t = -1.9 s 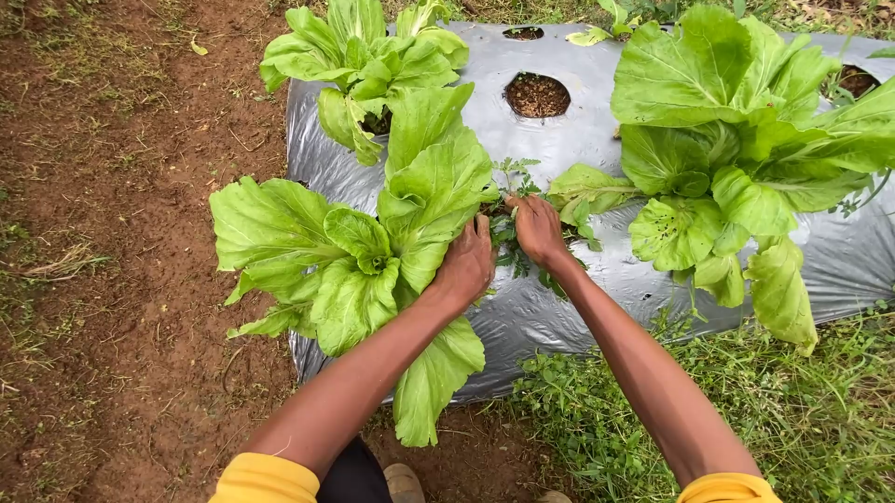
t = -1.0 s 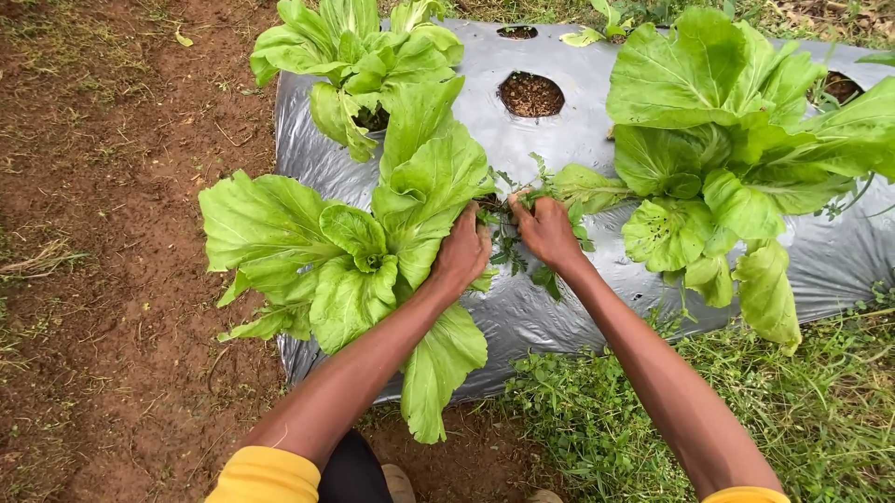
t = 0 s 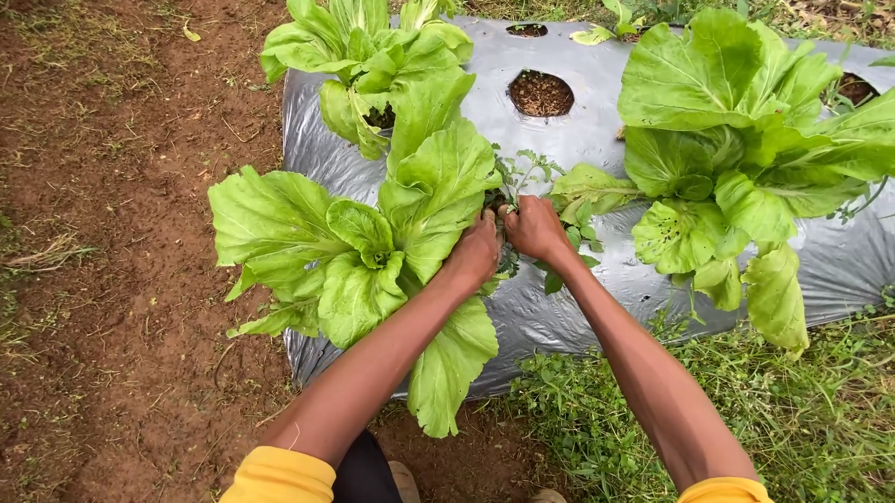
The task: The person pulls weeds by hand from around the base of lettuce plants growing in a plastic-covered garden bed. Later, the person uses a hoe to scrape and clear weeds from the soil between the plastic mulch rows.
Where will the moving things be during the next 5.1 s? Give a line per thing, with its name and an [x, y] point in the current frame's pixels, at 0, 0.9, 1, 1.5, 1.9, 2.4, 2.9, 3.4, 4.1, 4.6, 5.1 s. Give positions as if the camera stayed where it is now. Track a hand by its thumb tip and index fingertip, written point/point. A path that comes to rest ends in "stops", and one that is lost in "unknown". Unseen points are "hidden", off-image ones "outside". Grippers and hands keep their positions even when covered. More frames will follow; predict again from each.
bunch of green weeds: [531, 196] [556, 165] [555, 176] [528, 202] [506, 211] [514, 199] [514, 198] [505, 207] [508, 203] [516, 191] [525, 195]
left hand: [496, 256]/[485, 229] [484, 257]/[496, 226] [498, 214]/[498, 226] [477, 221]/[482, 213] [480, 236]/[478, 213] [492, 218]/[479, 219] [491, 234]/[469, 220] [494, 233]/[476, 216] [500, 243]/[489, 222] [492, 248]/[488, 215] [495, 252]/[499, 218]
right hand: [506, 223]/[516, 233] [555, 173]/[557, 196] [550, 183]/[553, 202] [527, 217]/[537, 238] [501, 224]/[505, 204] [506, 211]/[510, 228] [511, 208]/[513, 231] [497, 232]/[507, 235] [504, 226]/[512, 236] [514, 208]/[522, 223] [513, 213]/[512, 225]

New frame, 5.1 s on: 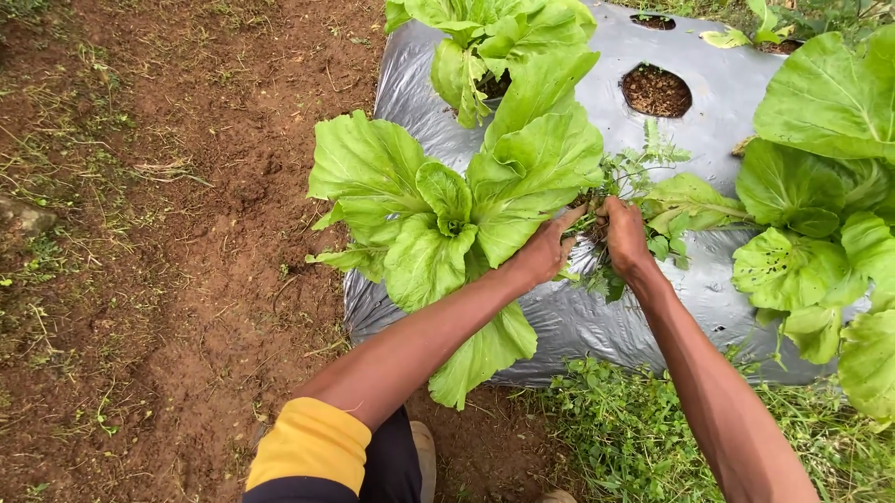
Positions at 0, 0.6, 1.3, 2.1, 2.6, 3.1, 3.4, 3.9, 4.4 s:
bunch of green weeds: [615, 193] [629, 196] [619, 179] [626, 198] [664, 179] [630, 190] [619, 182] [624, 185] [636, 186]
left hand: [571, 245]/[583, 211] [565, 228]/[573, 216] [569, 234]/[576, 213] [556, 205]/[559, 194] [578, 232]/[580, 186] [563, 210]/[561, 197] [572, 207]/[568, 218] [577, 228]/[572, 212] [575, 231]/[573, 214]
right hand: [599, 210]/[593, 222] [596, 216]/[603, 246] [594, 201]/[586, 208] [636, 183]/[641, 206] [652, 177]/[654, 197] [599, 209]/[613, 220] [579, 209]/[596, 204] [603, 202]/[599, 207] [621, 202]/[609, 218]

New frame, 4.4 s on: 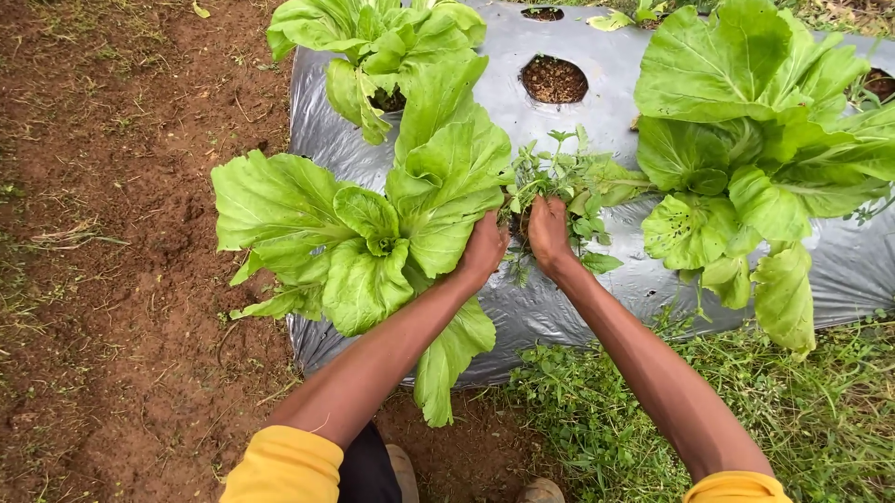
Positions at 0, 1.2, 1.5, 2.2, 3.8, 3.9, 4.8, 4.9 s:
bunch of green weeds: [548, 184] [548, 176] [536, 179] [526, 182] [553, 182] [559, 182] [541, 176] [543, 164]
left hand: [507, 233]/[503, 217] [500, 214]/[488, 197] [487, 211]/[483, 210] [485, 235]/[487, 217] [495, 211]/[511, 200] [506, 203]/[514, 199] [465, 206]/[481, 197] [463, 200]/[474, 195]
right hand: [538, 201]/[530, 219] [533, 209]/[529, 232] [513, 213]/[523, 222] [507, 213]/[527, 195] [553, 215]/[552, 221] [550, 211]/[548, 220] [544, 222]/[550, 233] [549, 210]/[555, 223]

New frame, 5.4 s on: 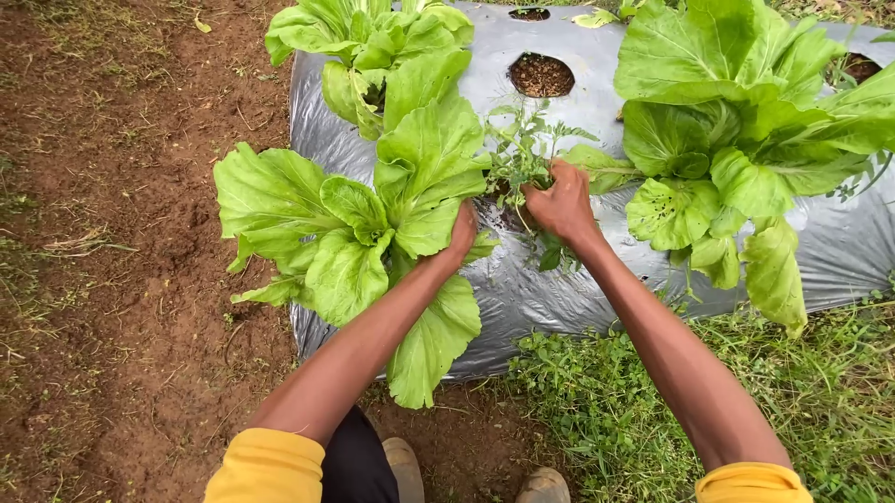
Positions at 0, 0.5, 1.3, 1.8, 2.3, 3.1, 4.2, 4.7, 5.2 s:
bunch of green weeds: [527, 165] [512, 179] [541, 161] [613, 189] [599, 231] [577, 215] [584, 205] [600, 204] [611, 211]
left hand: [455, 193]/[461, 186] [465, 196]/[462, 187] [478, 242]/[492, 228] [588, 256]/[587, 227] [535, 244]/[539, 217] [557, 245]/[559, 215] [575, 239]/[576, 231] [551, 238]/[559, 229] [557, 235]/[565, 238]
right hand: [535, 184]/[543, 183] [513, 213]/[513, 202] [530, 203]/[520, 210] [591, 218]/[581, 242] [625, 266]/[621, 273] [590, 258]/[597, 239] [605, 239]/[601, 232] [613, 228]/[601, 241] [622, 224]/[615, 243]

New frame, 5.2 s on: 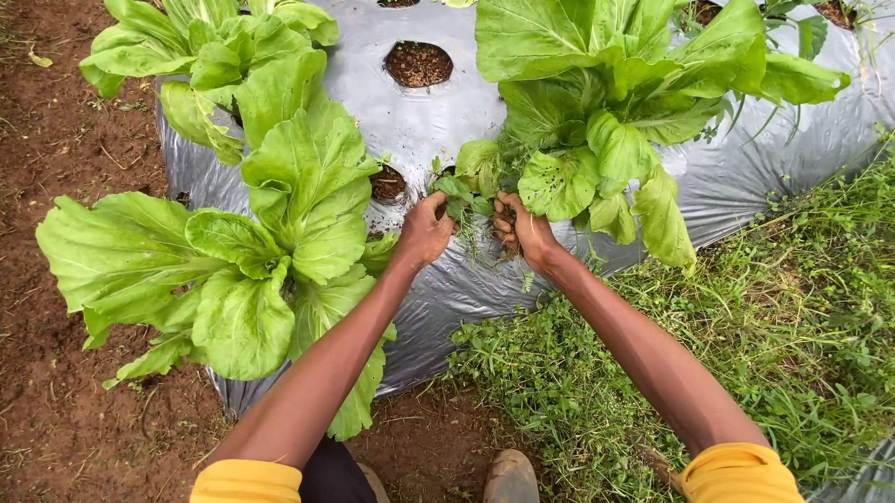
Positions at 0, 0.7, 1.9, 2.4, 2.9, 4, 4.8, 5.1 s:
bunch of green weeds: [492, 184] [471, 191] [468, 191] [468, 185] [468, 211] [462, 187] [457, 191] [450, 187]
left hand: [446, 218]/[455, 219] [449, 233]/[446, 208] [455, 233]/[450, 216] [449, 228]/[447, 214] [448, 229]/[445, 216] [449, 226]/[448, 225] [437, 215]/[443, 201] [429, 208]/[439, 210]
right hand: [505, 195]/[503, 215] [492, 229]/[500, 203] [482, 231]/[495, 204] [486, 229]/[493, 205] [492, 242]/[484, 242] [482, 216]/[502, 204] [489, 215]/[510, 215] [492, 209]/[512, 214]

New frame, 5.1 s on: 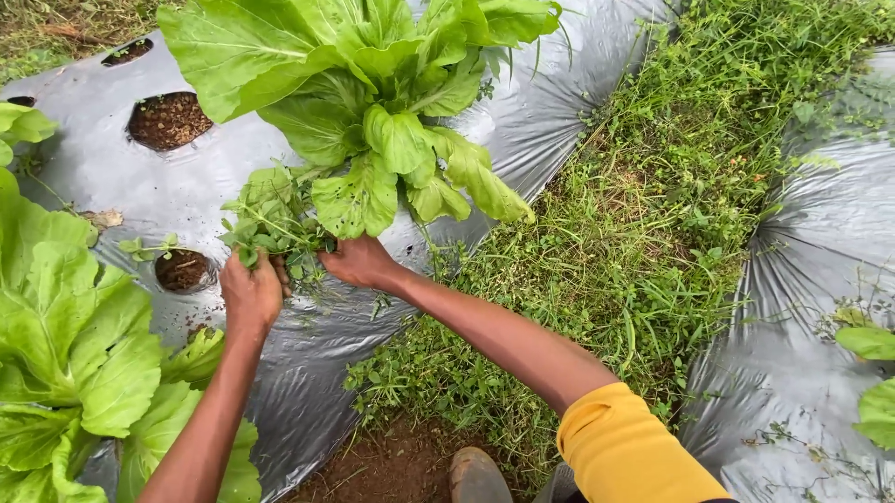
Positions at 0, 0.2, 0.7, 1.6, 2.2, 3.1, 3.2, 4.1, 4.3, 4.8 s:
bunch of green weeds: [282, 231] [292, 230] [306, 233] [308, 221] [308, 236] [283, 249] [283, 244] [320, 222] [308, 232] [297, 254]
left hand: [264, 264]/[277, 261] [260, 265]/[249, 239] [256, 249]/[255, 246] [295, 271]/[292, 268] [275, 288]/[262, 279] [315, 294]/[268, 276] [319, 292]/[268, 272] [306, 292]/[272, 272] [292, 280]/[281, 285] [295, 299]/[286, 287]
right hand: [337, 234]/[364, 228] [336, 232]/[362, 229] [326, 242]/[345, 243] [322, 226]/[342, 240] [334, 252]/[349, 256] [316, 276]/[330, 268] [313, 278]/[328, 265] [377, 238]/[373, 230] [362, 254]/[356, 239] [331, 277]/[337, 274]

